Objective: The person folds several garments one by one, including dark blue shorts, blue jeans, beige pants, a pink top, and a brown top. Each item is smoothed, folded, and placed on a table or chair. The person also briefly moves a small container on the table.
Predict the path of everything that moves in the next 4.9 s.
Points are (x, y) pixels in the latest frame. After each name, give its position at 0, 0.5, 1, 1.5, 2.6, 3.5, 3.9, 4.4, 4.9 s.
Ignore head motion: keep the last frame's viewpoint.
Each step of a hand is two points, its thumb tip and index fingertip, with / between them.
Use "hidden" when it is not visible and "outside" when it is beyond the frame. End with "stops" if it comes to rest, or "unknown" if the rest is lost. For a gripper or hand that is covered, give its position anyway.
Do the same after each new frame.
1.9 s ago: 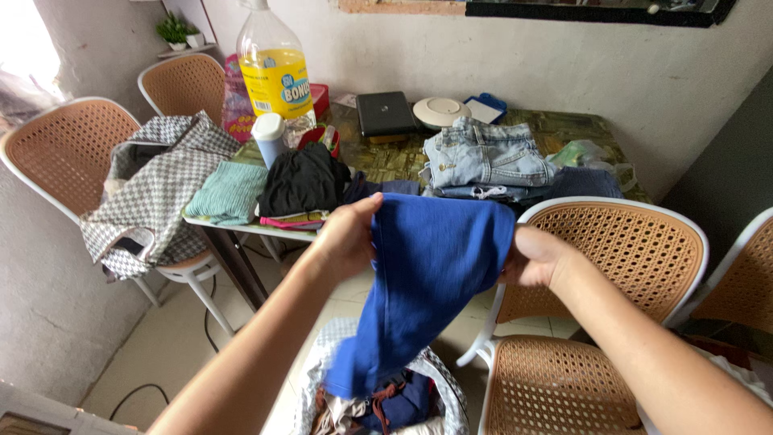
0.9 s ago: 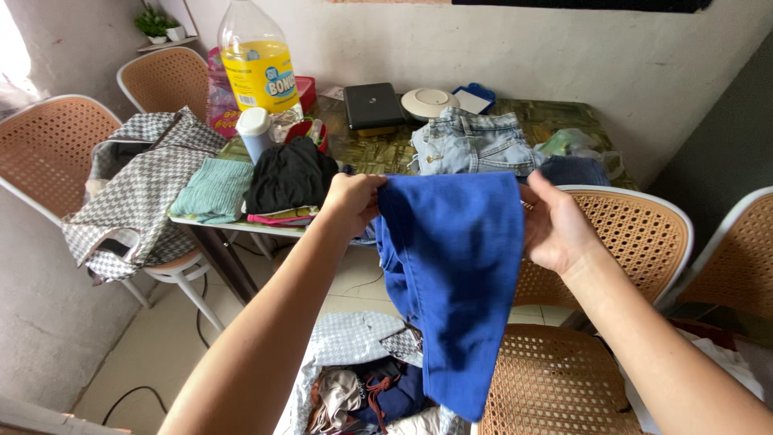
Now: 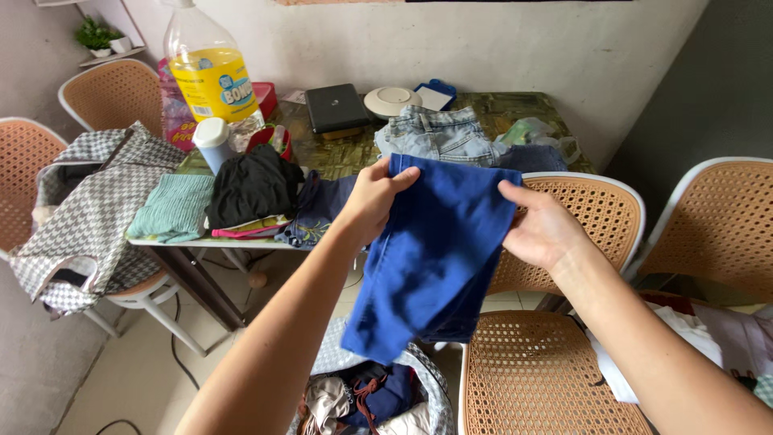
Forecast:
royal blue jeans: (435, 251) (463, 255) (482, 273) (468, 300) (575, 388) (588, 392) (554, 375) (509, 384) (488, 379)
left hand: (413, 169)/(418, 165) (428, 166)/(429, 165) (492, 209)/(491, 205) (443, 196)/(446, 204) (464, 383)/(437, 390) (507, 405)/(493, 406) (474, 392)/(467, 392) (465, 384)/(470, 381) (471, 364)/(476, 369)
right hand: (503, 186)/(490, 182) (528, 170)/(517, 170) (511, 264)/(524, 216) (466, 237)/(471, 237) (666, 365)/(673, 372) (673, 369)/(683, 371) (609, 344)/(615, 336) (513, 412)/(511, 390) (527, 396)/(524, 391)

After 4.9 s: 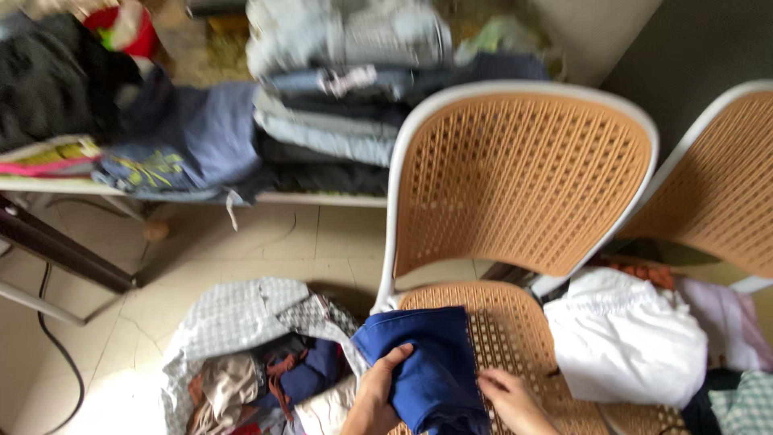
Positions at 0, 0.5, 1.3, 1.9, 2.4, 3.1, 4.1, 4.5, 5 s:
royal blue jeans: (429, 369) (306, 254) (233, 195) (199, 145) outside (273, 89) (239, 53) stops
left hand: (409, 350)/(416, 354) (201, 201)/(263, 219) (108, 232)/(138, 215) (65, 143)/(101, 128) outside (226, 102)/(234, 95) (191, 243)/(194, 202) (204, 369)/(215, 338) (216, 379)/(216, 360)
right hand: (479, 381)/(476, 372) (402, 279)/(368, 292) (331, 172)/(334, 192) (319, 162)/(311, 170) (319, 72)/(333, 41) (350, 120)/(364, 55) (284, 303)/(280, 271) (312, 399)/(316, 369) (325, 429)/(327, 402)

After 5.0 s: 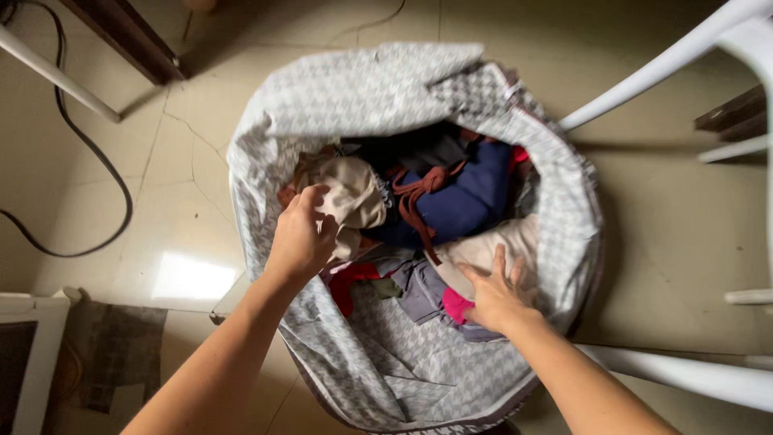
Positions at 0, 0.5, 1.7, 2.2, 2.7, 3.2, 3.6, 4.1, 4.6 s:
beige drawstring pants: (489, 254) (428, 267) hidden hidden hidden hidden hidden hidden hidden
left hand: (328, 215)/(323, 186) (360, 282)/(367, 237) unknown
right hand: (473, 300)/(471, 266) (453, 230)/(432, 213) unknown

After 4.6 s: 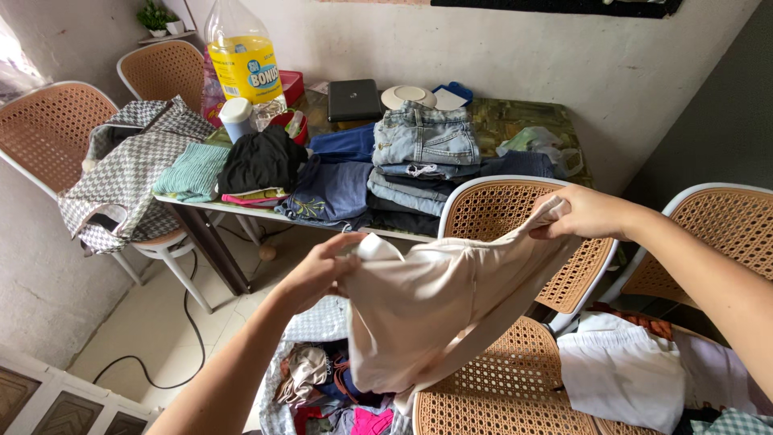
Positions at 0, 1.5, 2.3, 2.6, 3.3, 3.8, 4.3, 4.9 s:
beige drawstring pants: (441, 302) (446, 319) (424, 311) (475, 321) (465, 296) (496, 303) (483, 292) (498, 311)
left hand: (360, 257)/(369, 233) (426, 326)/(411, 319) (444, 203)/(450, 200) (501, 236)/(505, 239) (464, 199)/(487, 210) (491, 272)/(476, 242) (455, 220)/(469, 226) (480, 237)/(485, 233)
right hand: (541, 239)/(526, 230) (485, 230)/(483, 227) (492, 228)/(485, 222) (469, 236)/(462, 232) (449, 272)/(449, 265) (481, 282)/(488, 267) (473, 273)/(478, 265) (484, 265)/(494, 260)

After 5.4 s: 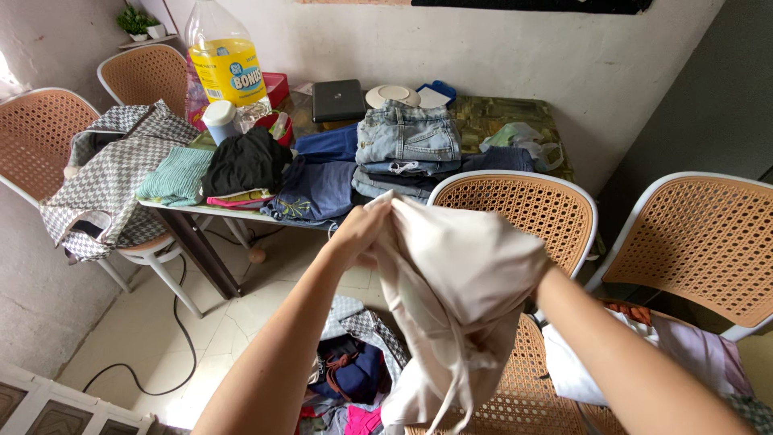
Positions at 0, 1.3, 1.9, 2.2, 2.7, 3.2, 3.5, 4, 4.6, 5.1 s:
beige drawstring pants: (457, 290) (400, 309) (445, 267) (446, 238) (456, 241) (447, 268) (475, 291) (486, 271) (479, 237) (481, 267)
left hand: (386, 200)/(385, 215) (250, 198)/(271, 202) (487, 183)/(494, 192) (428, 189)/(414, 167) (407, 189)/(423, 189) (480, 131)/(496, 138) (492, 234)/(491, 202) (453, 191)/(464, 192) (479, 142)/(498, 147) (456, 192)/(451, 182)
right hand: (460, 266)/(469, 268) (644, 270)/(663, 264) (422, 235)/(411, 240) (437, 185)/(428, 188) (466, 165)/(460, 169) (422, 243)/(420, 235) (455, 204)/(451, 200) (473, 190)/(470, 187) (439, 205)/(441, 186) (440, 208)/(444, 186)

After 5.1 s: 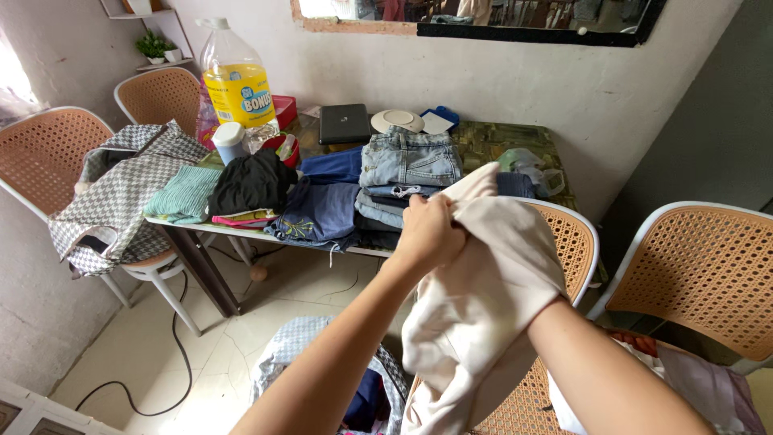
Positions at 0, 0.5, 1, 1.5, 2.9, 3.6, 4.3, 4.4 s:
beige drawstring pants: (481, 296) (472, 281) (467, 294) (440, 300) (418, 300) (437, 270) (432, 326) (433, 326)
left hand: (457, 220)/(452, 210) (464, 197)/(487, 208) (433, 203)/(424, 203) (305, 225)/(312, 231) (437, 198)/(459, 222) (422, 297)/(420, 309) (353, 243)/(356, 244) (357, 253)/(354, 239)
right hand: (440, 238)/(444, 216) (435, 245)/(443, 219) (422, 245)/(430, 210) (530, 281)/(526, 279) (464, 190)/(461, 206) (465, 191)/(453, 192) (524, 297)/(492, 278) (527, 306)/(482, 274)

